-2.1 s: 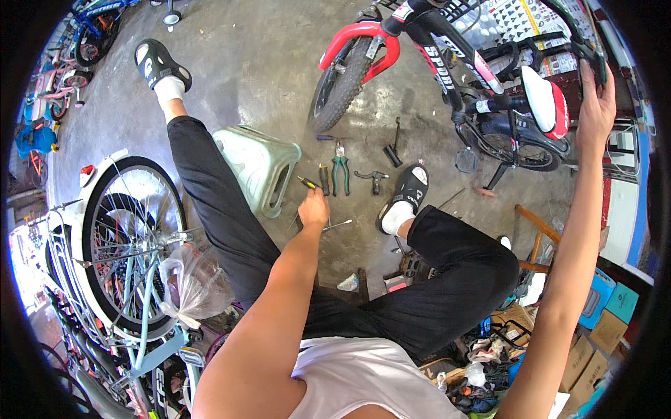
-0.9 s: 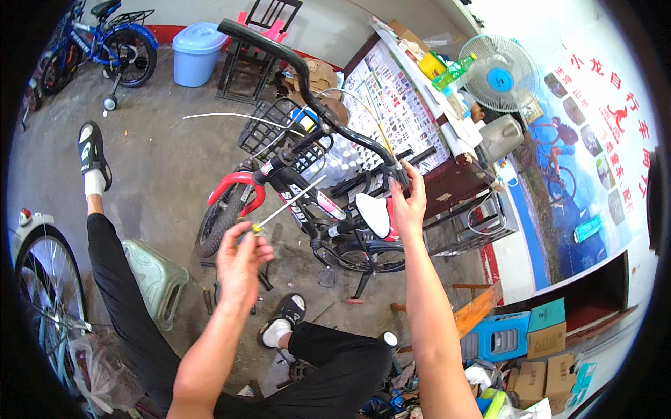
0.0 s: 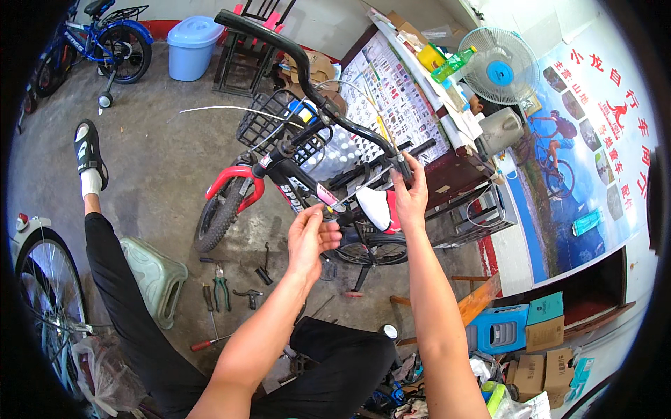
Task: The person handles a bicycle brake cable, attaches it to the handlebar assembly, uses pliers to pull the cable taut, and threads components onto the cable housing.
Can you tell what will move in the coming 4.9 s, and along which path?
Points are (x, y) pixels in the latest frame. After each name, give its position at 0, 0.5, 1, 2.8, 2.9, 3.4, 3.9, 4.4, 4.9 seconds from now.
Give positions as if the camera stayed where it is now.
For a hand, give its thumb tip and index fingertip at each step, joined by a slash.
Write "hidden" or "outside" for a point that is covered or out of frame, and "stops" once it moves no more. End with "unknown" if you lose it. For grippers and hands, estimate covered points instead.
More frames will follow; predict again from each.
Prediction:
yellow and black screwdriver: (344, 200) (352, 199) (354, 197) (356, 196) (356, 196) (351, 204) (237, 332) (257, 355) (257, 355)
white brake cable with yellowed sleeve: (344, 83) (344, 83) (344, 83) (344, 83) (344, 83) (344, 83) (344, 83) (335, 85) (328, 83)
left hand: (316, 210)/(323, 208) (328, 217)/(329, 219) (317, 219)/(308, 206) (323, 213)/(327, 207) (323, 212)/(328, 206) (317, 219)/(326, 217) (239, 328)/(238, 319) (376, 163)/(394, 156) (374, 159)/(385, 153)
right hand: (391, 172)/(402, 156) (388, 170)/(399, 155) (388, 174)/(399, 155) (387, 173)/(397, 154) (387, 173)/(397, 154) (388, 173)/(399, 154) (384, 173)/(402, 152) (377, 182)/(387, 166) (375, 181)/(390, 167)

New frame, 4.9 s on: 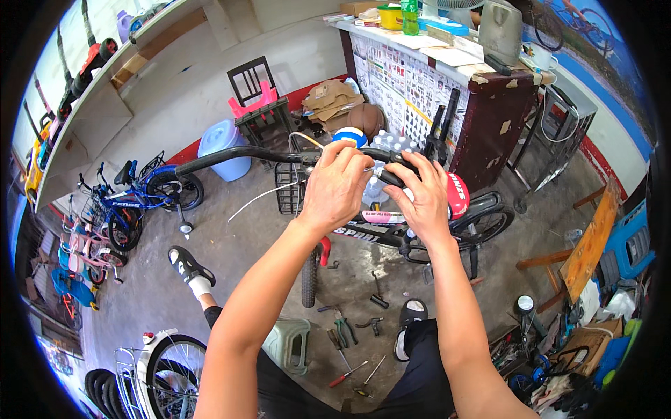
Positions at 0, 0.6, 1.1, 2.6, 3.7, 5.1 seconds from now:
left hand: (366, 173)/(370, 163) (375, 167)/(375, 162) (378, 163)/(373, 163) (376, 163)/(373, 159) (361, 174)/(357, 171) (377, 164)/(380, 156)
right hand: (386, 189)/(392, 167) (387, 184)/(393, 163) (387, 183)/(393, 161) (390, 182)/(393, 161) (391, 178)/(394, 158) (393, 174)/(396, 156)

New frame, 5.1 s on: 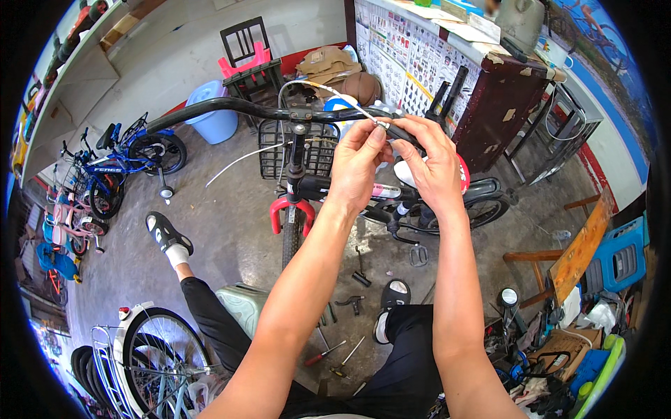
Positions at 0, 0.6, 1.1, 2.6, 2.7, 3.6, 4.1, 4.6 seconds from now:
thin black socket wrench: (360, 260) (360, 260) (360, 260) (360, 260) (360, 260) (355, 260) (351, 301) hidden
white brake cable with yellowed sleeve: (303, 82) (289, 83) (294, 85) hidden hidden hidden (329, 65) (329, 65)
left hand: (377, 130)/(381, 121) (360, 125)/(361, 102) (361, 119)/(353, 110) (322, 299)/(318, 282) (319, 314)/(315, 298) (362, 275)/(358, 274) (352, 306)/(356, 305) (336, 312)/(331, 315)
right hand: (395, 143)/(400, 124) (394, 144)/(399, 124) (429, 136)/(428, 123) (470, 122)/(456, 110) (468, 119)/(457, 110) (508, 156)/(492, 136) (398, 154)/(386, 146) (348, 162)/(339, 157)

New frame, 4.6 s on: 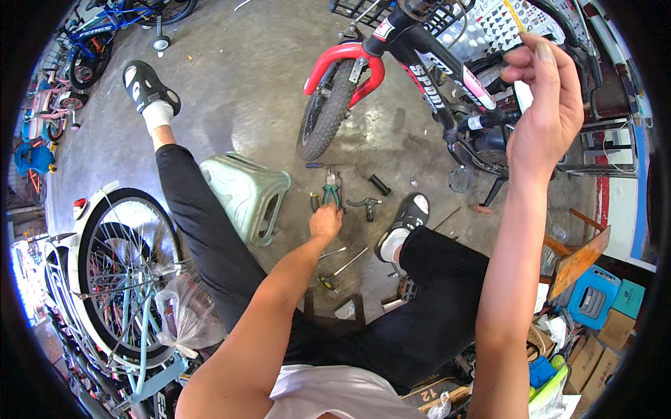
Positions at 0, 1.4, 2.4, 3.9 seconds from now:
left hand: (342, 212)/(334, 213) (312, 56)/(310, 52) (328, 34)/(323, 35) (311, 43)/(302, 44)
right hand: (544, 51)/(525, 34) (436, 58)/(445, 45) (433, 74)/(447, 50) (421, 85)/(446, 44)

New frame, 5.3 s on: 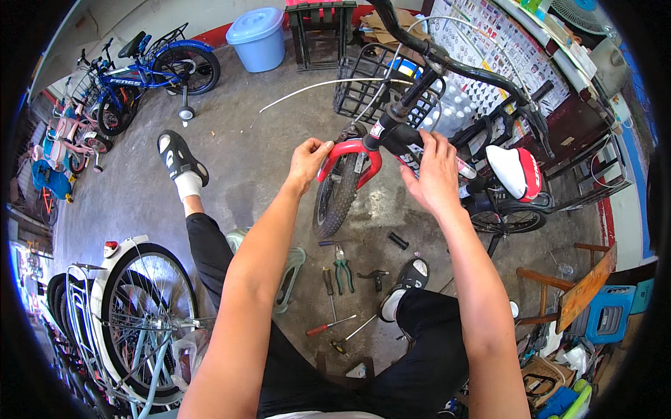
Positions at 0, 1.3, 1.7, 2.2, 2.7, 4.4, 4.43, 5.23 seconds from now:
thin black socket wrench: (335, 141) (321, 136) (325, 135) (331, 135) (337, 134) hidden hidden (324, 135)
left hand: (329, 143)/(326, 151) (322, 138)/(310, 134) (333, 126)/(331, 124) (328, 143)/(321, 148) (331, 130)/(326, 123) (336, 126)/(331, 125) (337, 126)/(332, 126) (325, 137)/(311, 132)

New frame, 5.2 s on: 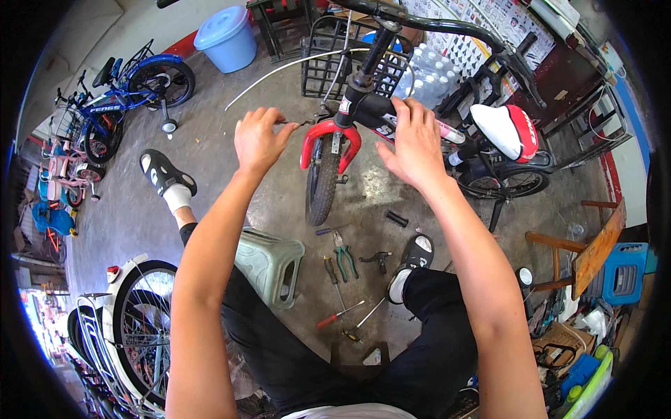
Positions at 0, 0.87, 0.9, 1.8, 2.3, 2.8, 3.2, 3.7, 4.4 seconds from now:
thin black socket wrench: (295, 123) (308, 113) (312, 115) (335, 307) (324, 270) stops
green-handled pliers: (343, 255) (343, 255) (343, 255) (343, 255) (343, 255) (341, 252) (318, 257) (305, 160) (311, 151)
left hand: (296, 125)/(280, 122) (307, 114)/(294, 110) (305, 115)/(290, 113) (333, 293)/(336, 297) (354, 275)/(339, 271) (358, 271)/(345, 270) (334, 275)/(337, 265) (313, 167)/(328, 160) (321, 170)/(297, 154)

